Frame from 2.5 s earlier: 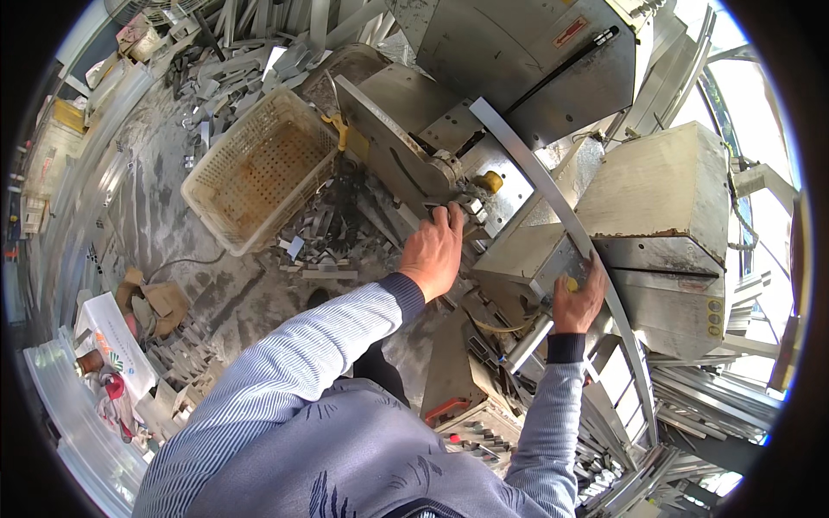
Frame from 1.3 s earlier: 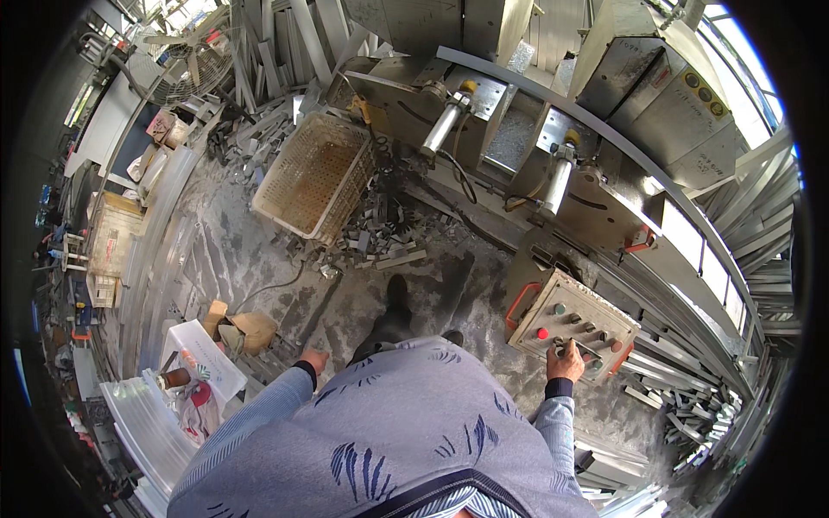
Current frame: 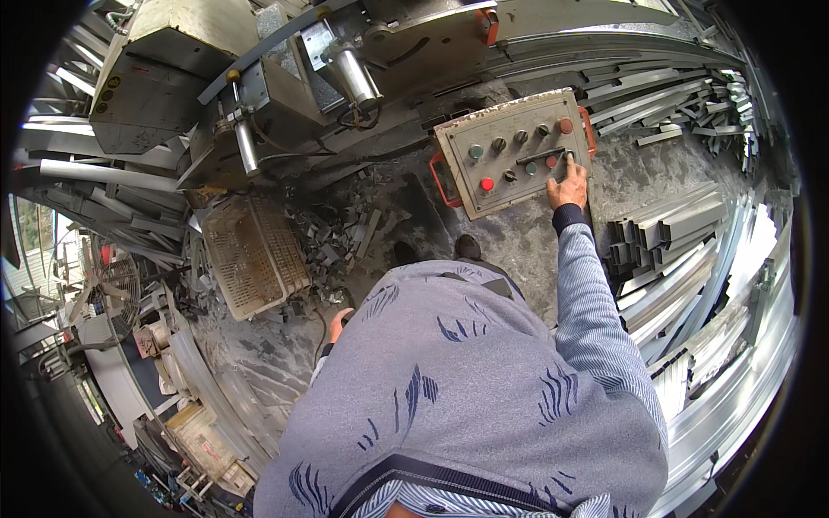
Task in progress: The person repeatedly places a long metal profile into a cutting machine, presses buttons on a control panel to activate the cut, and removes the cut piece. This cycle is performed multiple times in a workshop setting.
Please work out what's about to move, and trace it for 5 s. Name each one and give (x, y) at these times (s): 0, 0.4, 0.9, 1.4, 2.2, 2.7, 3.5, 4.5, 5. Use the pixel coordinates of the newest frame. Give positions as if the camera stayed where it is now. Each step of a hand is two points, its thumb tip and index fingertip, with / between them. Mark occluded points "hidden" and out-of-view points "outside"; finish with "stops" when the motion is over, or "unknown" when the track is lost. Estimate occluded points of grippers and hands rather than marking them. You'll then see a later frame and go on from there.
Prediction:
left hand: (357, 319)/(352, 310) (366, 312)/(363, 310) (366, 314)/(365, 313) (368, 315)/(365, 312) (386, 305)/(382, 303) (398, 295)/(397, 295) (405, 312)/(401, 312) (410, 311)/(407, 311) (420, 326)/(419, 328)
right hand: (553, 180)/(571, 156) (559, 175)/(575, 151) (566, 178)/(574, 151) (559, 181)/(570, 155) (553, 186)/(568, 156) (554, 183)/(569, 151) (559, 180)/(570, 150) (538, 174)/(543, 167) (510, 160)/(513, 168)

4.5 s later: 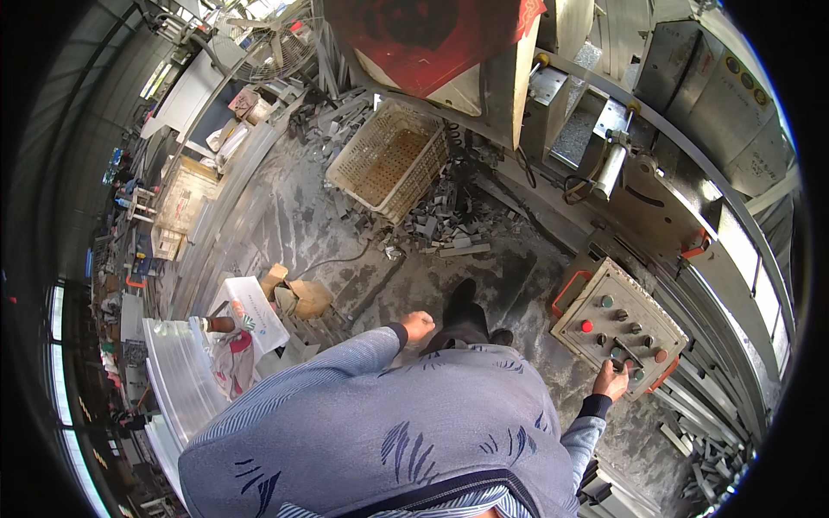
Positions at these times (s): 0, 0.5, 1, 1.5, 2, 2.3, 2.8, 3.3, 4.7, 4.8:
long metal profile: (693, 155) (693, 155) (693, 155) (693, 155) (642, 106) (645, 109) (631, 106) (628, 105) (684, 144) (684, 144)
left hand: (433, 326)/(430, 323) (424, 342)/(421, 342) (433, 313)/(430, 310) (443, 275)/(442, 277) (402, 323)/(400, 326) (418, 320)/(416, 322) (420, 307)/(419, 311) (427, 299)/(425, 302) (431, 275)/(428, 276) (431, 277)/(428, 278)
right hand: (610, 360)/(616, 361) (610, 331)/(604, 338) (608, 335)/(605, 340) (638, 228)/(636, 238) (616, 101)/(617, 84) (616, 99)/(617, 89) (603, 89)/(596, 70) (602, 90)/(596, 74) (614, 350)/(626, 345) (599, 359)/(614, 351)

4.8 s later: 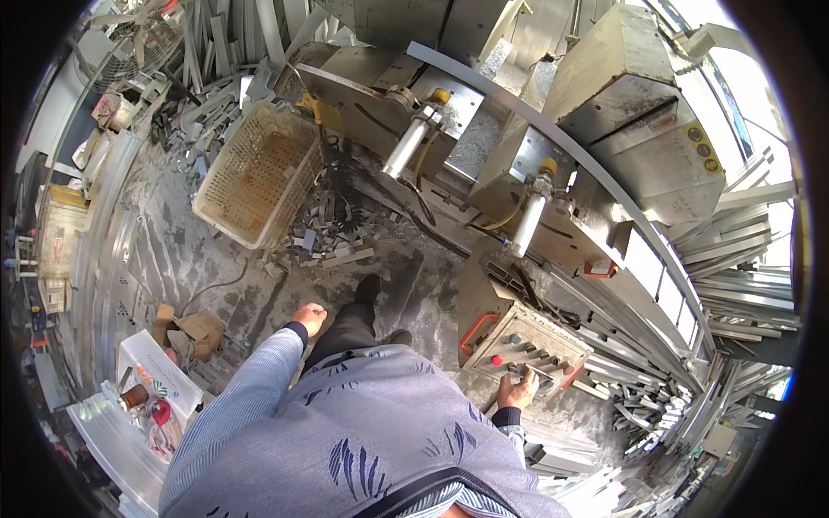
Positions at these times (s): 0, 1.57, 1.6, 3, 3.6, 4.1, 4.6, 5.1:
left hand: (325, 314)/(322, 313) (323, 316)/(320, 308) (325, 317)/(322, 309) (321, 331)/(319, 326) stops
right hand: (511, 376)/(524, 368) (521, 381)/(544, 376) stops

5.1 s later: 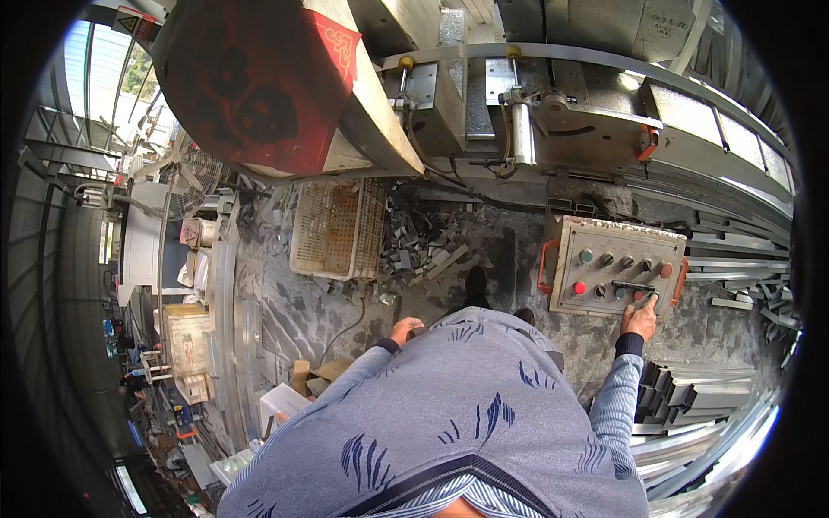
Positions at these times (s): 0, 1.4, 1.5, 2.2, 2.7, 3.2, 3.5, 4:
long metal profile: (602, 58) (602, 58) (602, 58) (602, 58) (494, 50) (514, 39) (509, 43) (524, 38)
left hand: (422, 327)/(421, 323) (427, 333)/(427, 333) (428, 334)/(428, 334) (437, 338)/(435, 338) (444, 359)/(448, 361) (442, 355)/(443, 356) (434, 341)/(434, 342) (436, 340)/(438, 341)
right hand: (633, 308)/(657, 294) (607, 283)/(602, 291) (607, 283)/(603, 290) (597, 245)/(602, 259) (495, 59)/(484, 40) (502, 50)/(498, 41) (486, 54)/(480, 44) (482, 51)/(479, 44)

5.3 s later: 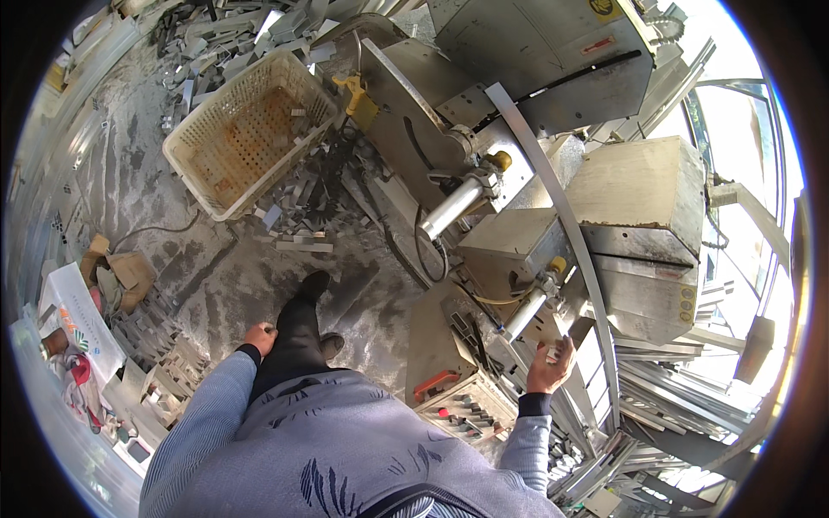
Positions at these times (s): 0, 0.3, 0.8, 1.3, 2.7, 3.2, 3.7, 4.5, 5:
right hand: (547, 350)/(564, 337) (460, 427)/(473, 425) (434, 417)/(453, 416) (444, 407)/(446, 414) (450, 424)/(470, 423) stops

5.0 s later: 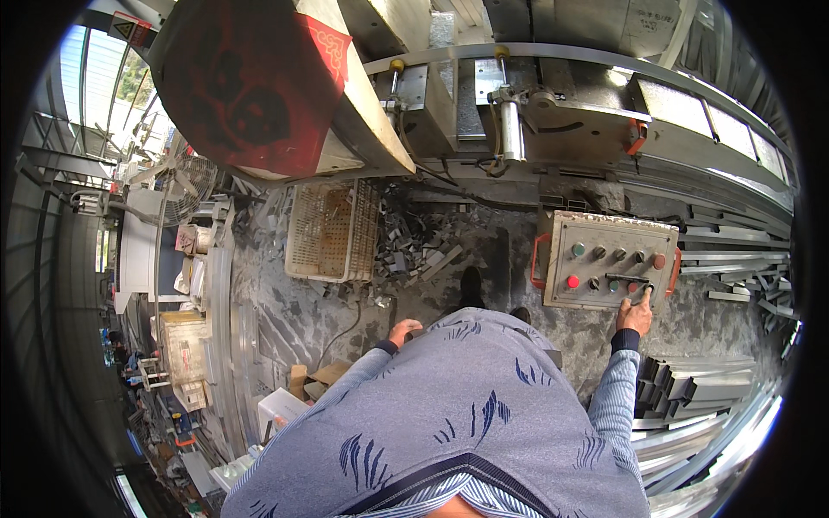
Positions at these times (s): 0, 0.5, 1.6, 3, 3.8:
long metal profile: (593, 56) (593, 56) (593, 56) (593, 56) (550, 35)
left hand: (418, 327)/(420, 325) (419, 329)/(421, 326) (421, 332)/(420, 329) (433, 334)/(432, 335) (437, 353)/(438, 355)
right hand: (629, 301)/(650, 287) (629, 301)/(650, 287) (595, 292)/(601, 298) (598, 236)/(603, 248) (490, 52)/(488, 43)

